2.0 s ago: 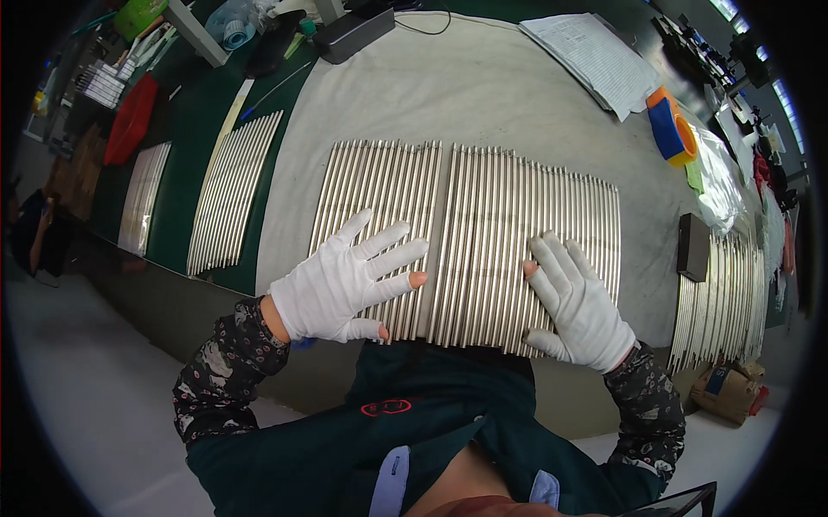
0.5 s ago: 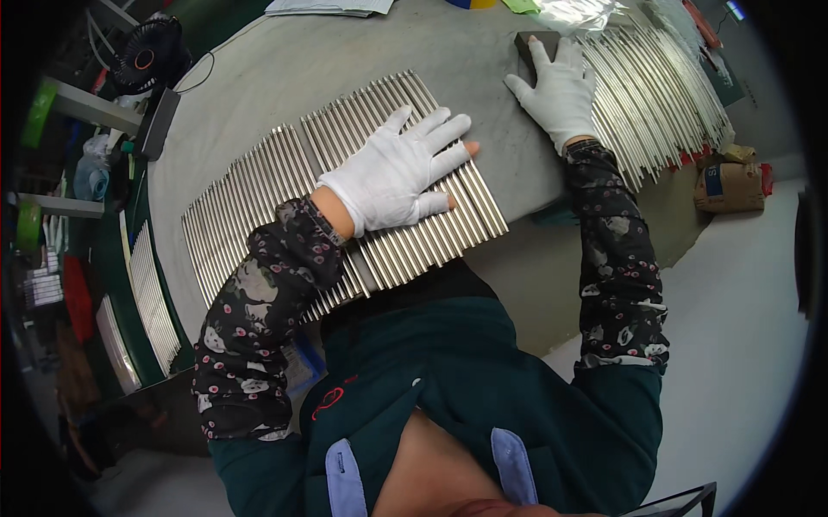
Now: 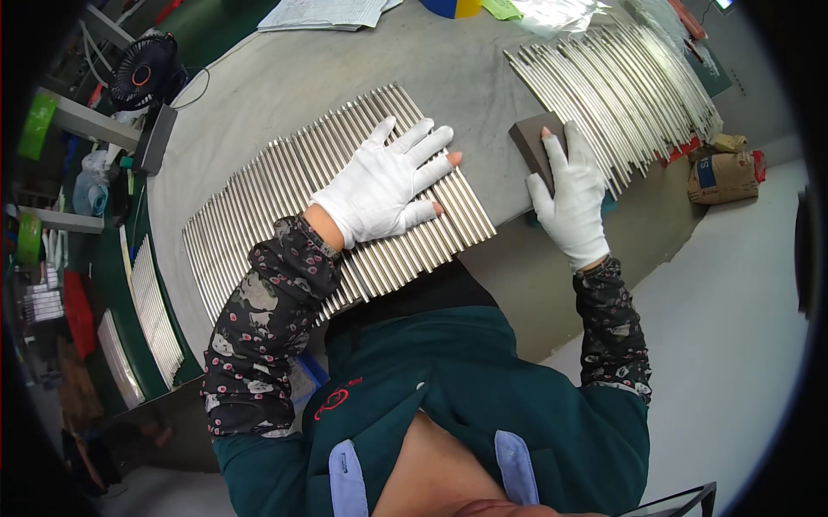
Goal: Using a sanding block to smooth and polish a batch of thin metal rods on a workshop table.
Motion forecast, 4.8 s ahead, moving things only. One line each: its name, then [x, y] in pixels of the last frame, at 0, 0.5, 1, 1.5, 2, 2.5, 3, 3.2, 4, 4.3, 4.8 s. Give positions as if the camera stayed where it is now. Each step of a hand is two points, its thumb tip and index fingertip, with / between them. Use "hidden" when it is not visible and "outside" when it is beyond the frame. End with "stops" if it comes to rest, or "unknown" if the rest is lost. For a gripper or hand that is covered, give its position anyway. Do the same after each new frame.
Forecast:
dark brown sanding block: [542, 151] [546, 150] [544, 149] [542, 148] [524, 232] [487, 200] [508, 226] [491, 194] [542, 238] [506, 190] [550, 252]
left hand: [444, 212]/[453, 152] [431, 188]/[437, 130] [432, 185]/[438, 127] [427, 187]/[432, 130] [423, 181]/[432, 128] [419, 180]/[429, 128] [429, 181]/[437, 129] [436, 173]/[444, 121] [448, 165]/[455, 118] unknown
right hand: [534, 176]/[547, 132] [536, 180]/[552, 134] [534, 179]/[550, 134] [537, 181]/[551, 134] [518, 274]/[520, 223] [492, 245]/[483, 197] [507, 261]/[498, 217] [493, 231]/[485, 185] [537, 275]/[534, 228] [511, 240]/[503, 193] [548, 284]/[541, 241]

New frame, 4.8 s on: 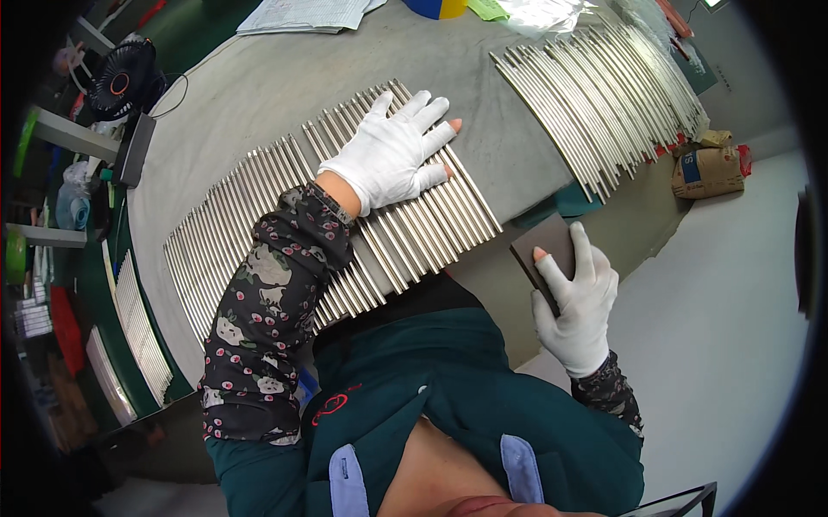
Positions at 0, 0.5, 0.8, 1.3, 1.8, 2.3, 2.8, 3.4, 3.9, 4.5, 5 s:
dark brown sanding block: [547, 261] [507, 190] [553, 255] [509, 207] [515, 219] [537, 252] [534, 259] [507, 238] [522, 266] [542, 253] [547, 217]
batch of thin shiny metal rods: [330, 213] [332, 209] [331, 212] [332, 211] [333, 212] [331, 211] [332, 212] [334, 216] [336, 212] [318, 227] [322, 230]
left hand: [443, 169]/[449, 119] [453, 167]/[457, 118] [451, 162]/[459, 113] [456, 162]/[460, 112] [461, 161]/[463, 111] [461, 161]/[460, 111] [463, 161]/[463, 110] [466, 165]/[462, 112] [449, 177]/[457, 108] [394, 244]/[410, 174] [461, 229]/[480, 166]
right hand: [543, 290]/[537, 249] [506, 238]/[504, 191] [546, 291]/[544, 249] [513, 252]/[507, 205] [507, 260]/[504, 215] [528, 296]/[531, 253] [523, 291]/[521, 251] [507, 277]/[499, 230] [516, 307]/[514, 265] [536, 292]/[540, 245] [546, 256]/[549, 200]

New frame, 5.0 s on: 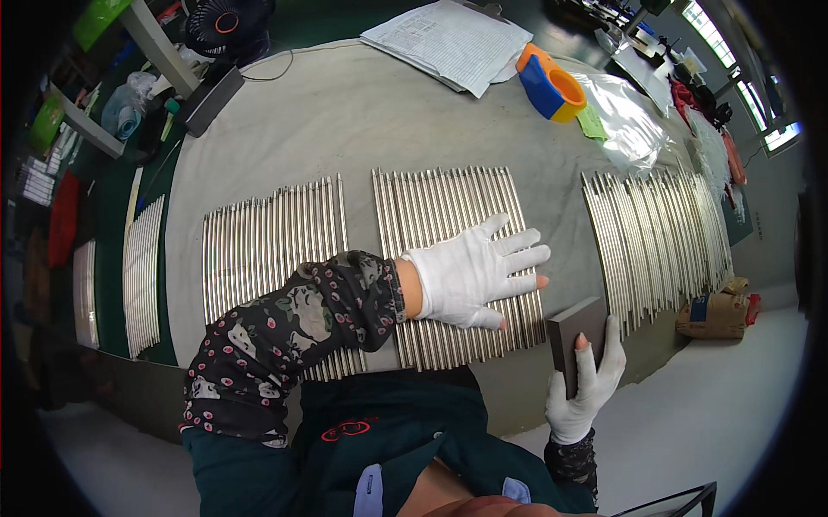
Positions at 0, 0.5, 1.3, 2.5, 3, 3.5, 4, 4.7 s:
dark brown sanding block: [577, 341] [509, 189] [556, 179] [561, 181] [546, 164] [588, 188] [542, 226] [478, 193]
left hand: [499, 325]/[537, 275] [503, 326]/[518, 282] [511, 325]/[535, 276] [491, 326]/[521, 278] [492, 326]/[522, 278] [465, 329]/[497, 281] [452, 330]/[487, 276] [487, 321]/[509, 272]
right hand: [560, 371]/[587, 331] [509, 216]/[514, 173] [539, 191]/[542, 158] [542, 196]/[549, 161] [542, 187]/[548, 152] [604, 202]/[589, 180] [561, 242]/[542, 214] [489, 209]/[500, 169]

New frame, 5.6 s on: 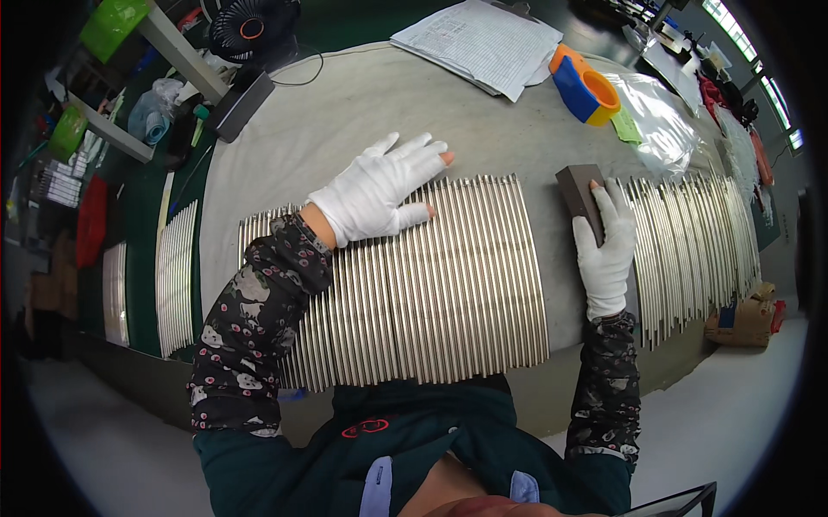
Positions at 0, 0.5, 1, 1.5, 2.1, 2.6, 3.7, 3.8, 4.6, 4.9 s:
dark brown sanding block: [583, 202] [581, 200] [586, 199] [579, 188] [567, 180] hidden [567, 179] stops
batch of thin shiny metal rods: [392, 284] [388, 284] [388, 287] [403, 287] [410, 274] stops
left hand: [440, 220]/[454, 157] [425, 230]/[451, 173] [370, 254]/[393, 176] [404, 271]/[439, 191] [502, 318]/[536, 264] [463, 374]/[515, 314] [511, 357]/[545, 301] [516, 358]/[549, 301] [535, 345]/[552, 291] [532, 343]/[551, 288]
right hand: [580, 222]/[597, 187] [577, 217]/[594, 185] [584, 216]/[600, 185] [572, 202]/[591, 173] [557, 193]/[577, 164] unknown

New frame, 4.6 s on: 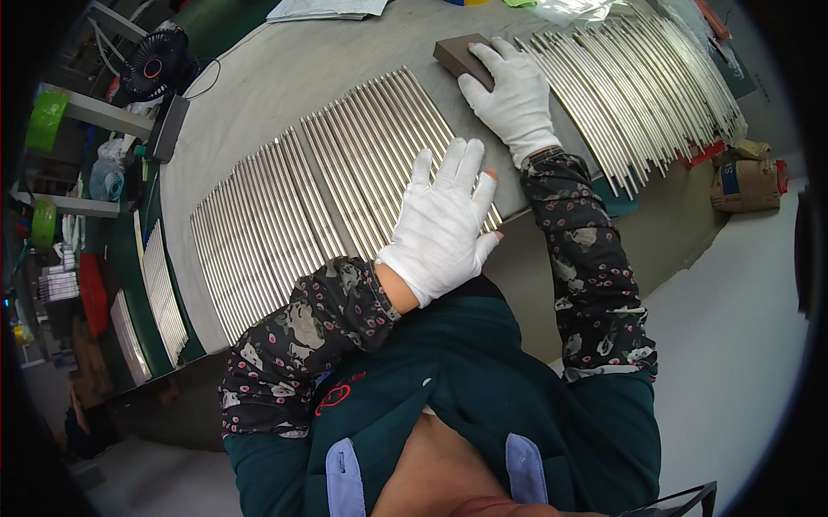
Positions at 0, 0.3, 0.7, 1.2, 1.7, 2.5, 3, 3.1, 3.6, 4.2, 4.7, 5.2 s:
dark brown sanding block: [468, 62] [468, 62] [464, 61] [502, 65] [577, 218] [578, 218] [499, 251] [551, 222] [544, 240] [521, 209] [566, 248] [545, 235]
left hand: [494, 236]/[488, 173] [491, 235]/[486, 169] [464, 260]/[480, 182] [467, 257]/[494, 169] [473, 242]/[501, 166] [482, 242]/[507, 166] [484, 171]/[501, 121] [478, 173]/[486, 129] [474, 140]/[463, 90] [476, 140]/[463, 90] stops

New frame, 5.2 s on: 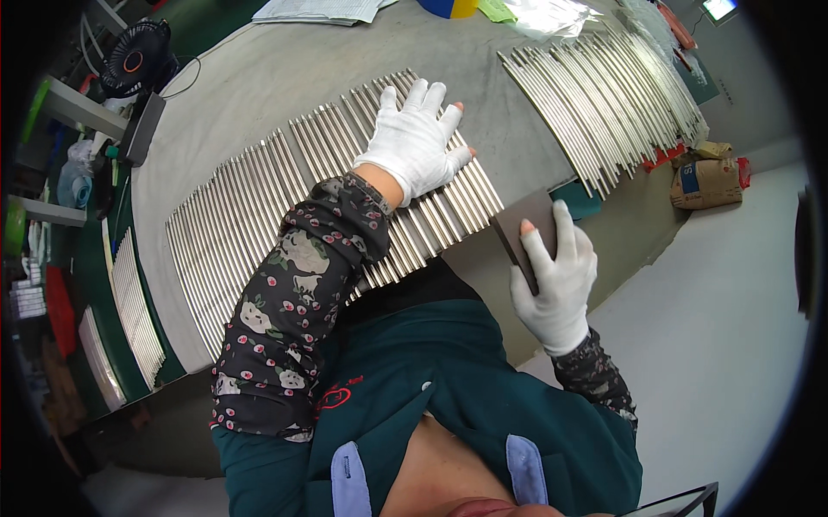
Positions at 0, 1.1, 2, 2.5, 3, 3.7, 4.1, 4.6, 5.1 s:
dark brown sanding block: [528, 237] [549, 249] [438, 291] [479, 276] [457, 256] [531, 204] [542, 218] stops
batch of thin shiny metal rods: [327, 204] [327, 200] [330, 200] [325, 209] [326, 209] [310, 223] [319, 217] [327, 210] [326, 214]
left hand: [464, 147]/[451, 100] [420, 173]/[426, 117] [466, 188]/[470, 133] [393, 191]/[395, 128] [404, 189]/[398, 127] [288, 254]/[279, 182] [350, 213]/[335, 147] [303, 137]/[280, 122] [299, 134]/[272, 121]
right hand: [521, 269]/[526, 224] [542, 282]/[554, 238] [439, 309]/[433, 290] [481, 310]/[480, 265] [463, 294]/[450, 245] [531, 237]/[532, 180] [540, 247]/[545, 194] stops

